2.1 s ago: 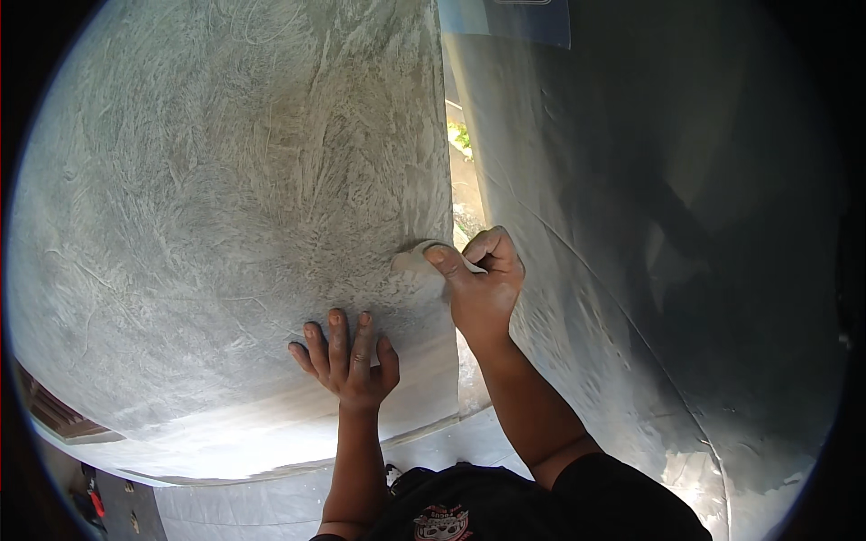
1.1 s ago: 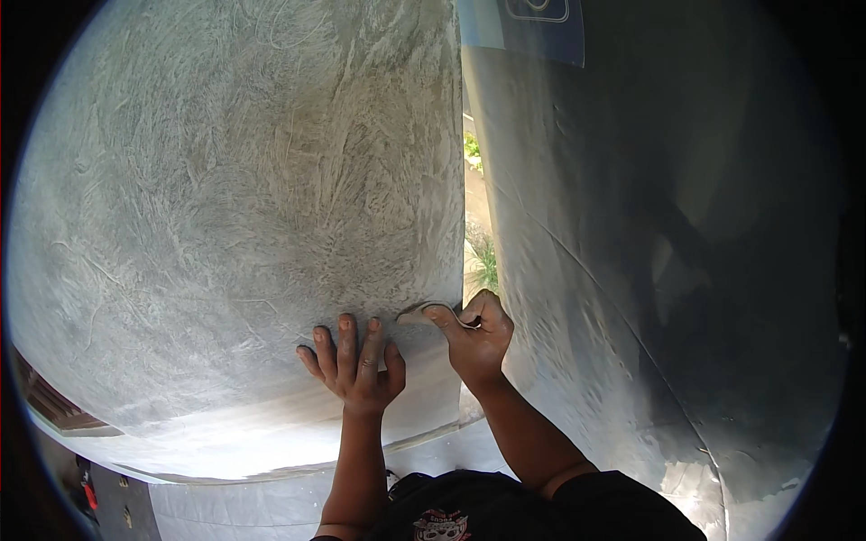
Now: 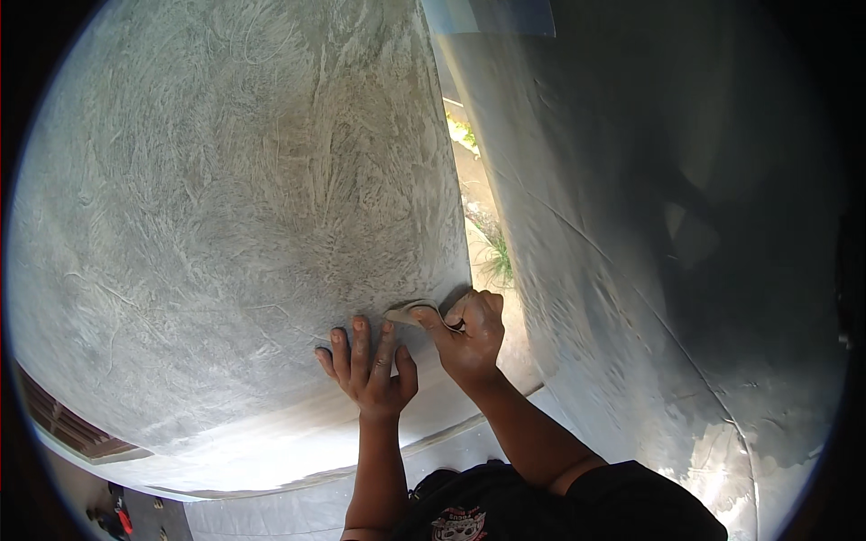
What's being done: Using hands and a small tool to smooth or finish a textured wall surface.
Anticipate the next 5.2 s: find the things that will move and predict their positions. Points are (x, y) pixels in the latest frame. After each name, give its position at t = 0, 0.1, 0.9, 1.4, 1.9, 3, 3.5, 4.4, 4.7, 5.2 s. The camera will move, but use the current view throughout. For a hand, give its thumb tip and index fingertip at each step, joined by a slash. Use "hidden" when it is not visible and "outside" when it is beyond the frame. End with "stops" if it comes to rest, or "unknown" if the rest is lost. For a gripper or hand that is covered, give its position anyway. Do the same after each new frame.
small folded sandpaper piece: (405, 312) (411, 311) (392, 309) (434, 231) (410, 263) (421, 264) (402, 313) (465, 239) (450, 264) (465, 240)
left hand: (397, 351)/(384, 324) (394, 356)/(383, 327) (376, 352)/(335, 304) unknown
right hand: (417, 303)/(455, 318) (423, 298)/(460, 313) (409, 293)/(445, 322) (443, 246)/(472, 286) (416, 274)/(448, 306) (421, 277)/(450, 309) (419, 297)/(444, 319) (464, 250)/(483, 285) (460, 262)/(475, 295) (466, 251)/(479, 284)

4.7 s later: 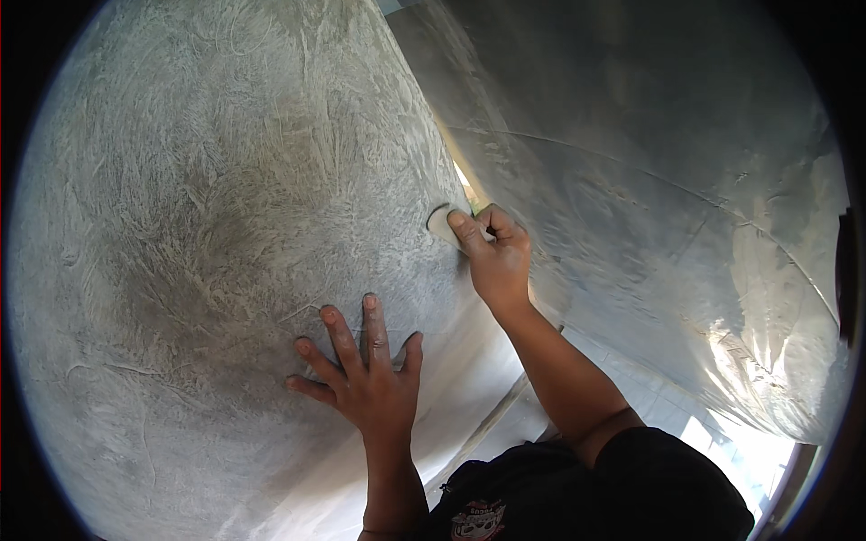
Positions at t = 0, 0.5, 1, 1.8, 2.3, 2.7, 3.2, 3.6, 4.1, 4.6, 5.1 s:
small folded sandpaper piece: (444, 223) (447, 197) (445, 259) (444, 269) (447, 203) (439, 201) (440, 226) (446, 240) (449, 244) (454, 183) (455, 230)
right hand: (452, 216)/(477, 242) (453, 205)/(476, 231) (451, 240)/(474, 264) (450, 246)/(476, 268) (450, 212)/(479, 236) (447, 208)/(478, 234) (446, 228)/(473, 251) (452, 229)/(475, 254) (455, 225)/(478, 251) (457, 193)/(484, 221) (459, 222)/(485, 248)

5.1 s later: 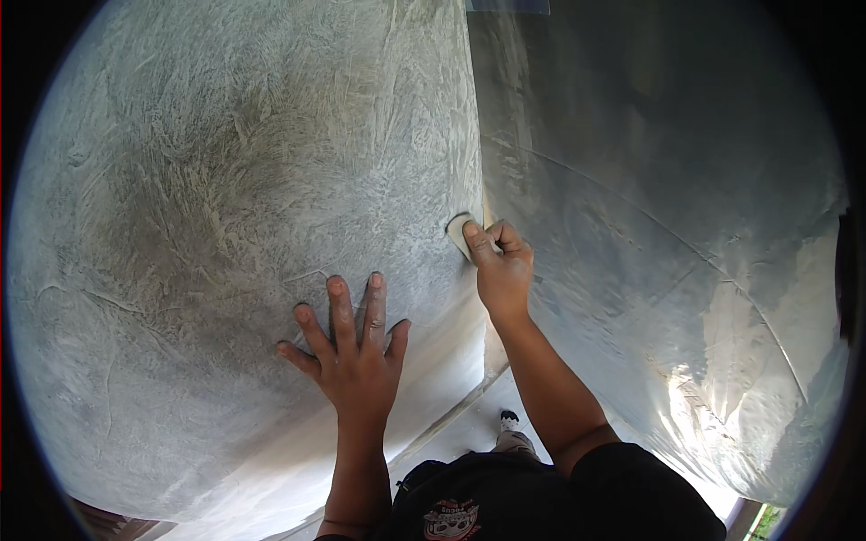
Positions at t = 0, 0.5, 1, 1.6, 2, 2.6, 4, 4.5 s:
small folded sandpaper piece: (460, 231) (467, 241) (475, 199) (457, 261) (451, 260) (460, 240) (451, 197) (467, 222)
left hand: (403, 323)/(377, 286) (408, 322)/(380, 285) (408, 322)/(380, 285) (407, 320)/(386, 286) (414, 315)/(396, 286) (447, 266)/(435, 256) (458, 215)/(445, 251) (465, 226)/(454, 258)
right hand: (466, 225)/(484, 254) (475, 226)/(489, 256) (480, 199)/(497, 233) (463, 243)/(480, 270) (458, 246)/(483, 265) (443, 253)/(483, 229) (496, 239)/(481, 232) (484, 254)/(479, 236)

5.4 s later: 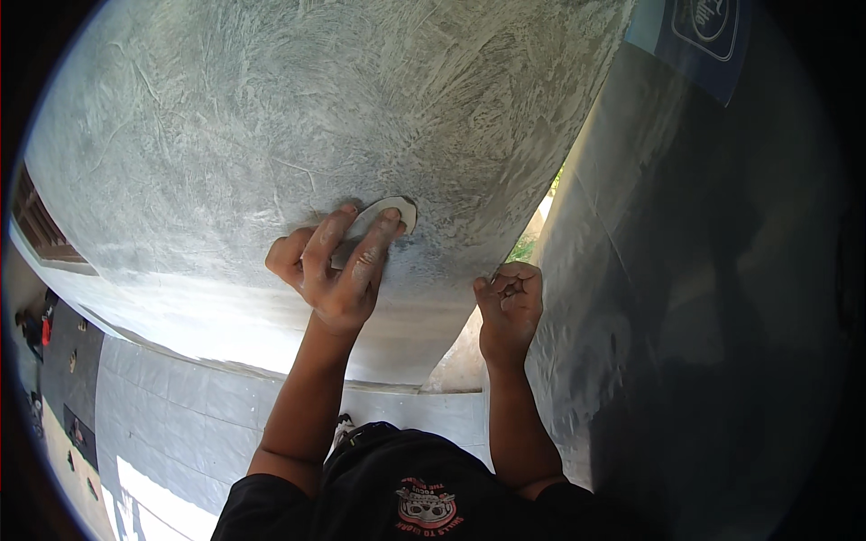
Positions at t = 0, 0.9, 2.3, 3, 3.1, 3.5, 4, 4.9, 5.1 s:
small folded sandpaper piece: (390, 215) (367, 248) (359, 232) (310, 251) (311, 253) (310, 256) (315, 250) (337, 275) (276, 177)
left hand: (399, 236)/(387, 219) (416, 289)/(363, 240) (409, 283)/(352, 226) (351, 285)/(307, 235) (350, 291)/(308, 241) (349, 291)/(311, 237) (350, 286)/(315, 233) (357, 302)/(331, 255) (331, 249)/(290, 186)
right hand: (476, 285)/(498, 272) (455, 264)/(464, 251) (415, 269)/(428, 250) (342, 249)/(409, 192) (342, 251)/(410, 198) (334, 250)/(411, 205) (363, 253)/(409, 211) (373, 251)/(411, 211) unknown

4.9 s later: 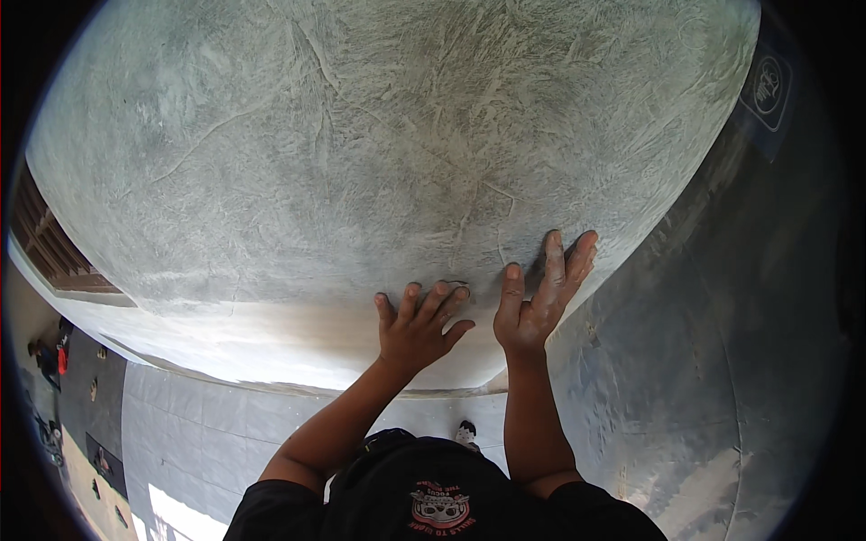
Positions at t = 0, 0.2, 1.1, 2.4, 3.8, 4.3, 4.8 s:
small folded sandpaper piece: (456, 291) (404, 195) (417, 183) (461, 238) (176, 256) (170, 259) (235, 281)
left hand: (473, 315)/(455, 272) (465, 267)/(429, 205) (468, 255)/(430, 192) (483, 290)/(467, 238) (235, 272)/(188, 256) (214, 275)/(175, 262) (261, 302)/(226, 270)

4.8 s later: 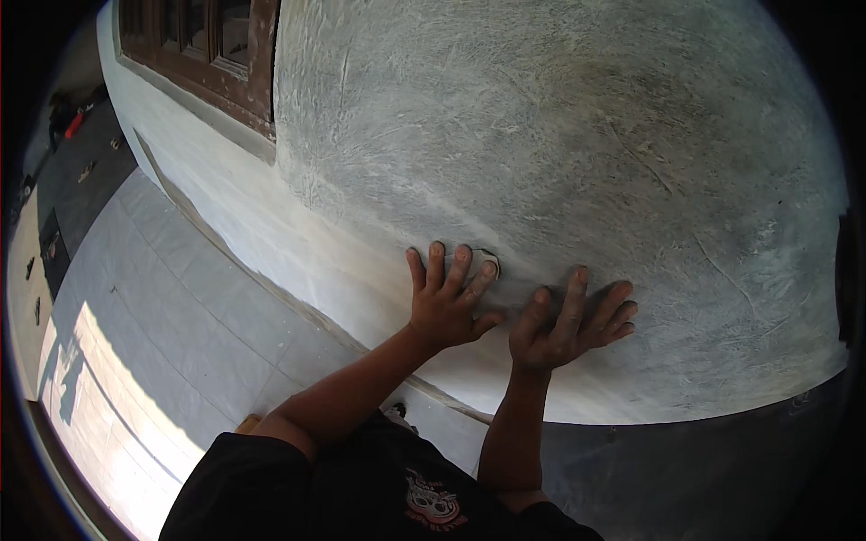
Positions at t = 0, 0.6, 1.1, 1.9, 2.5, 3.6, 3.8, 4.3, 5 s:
small folded sandpaper piece: (484, 264) (506, 226) (508, 231) (509, 226) (477, 262) (486, 257) (523, 221) (522, 224) (505, 231)
left hand: (502, 307)/(487, 247) (515, 300)/(505, 229) (510, 297)/(505, 233) (517, 297)/(507, 229) (495, 318)/(483, 255) (505, 322)/(492, 246) (529, 309)/(515, 225) (529, 309)/(518, 229) (518, 309)/(500, 230)

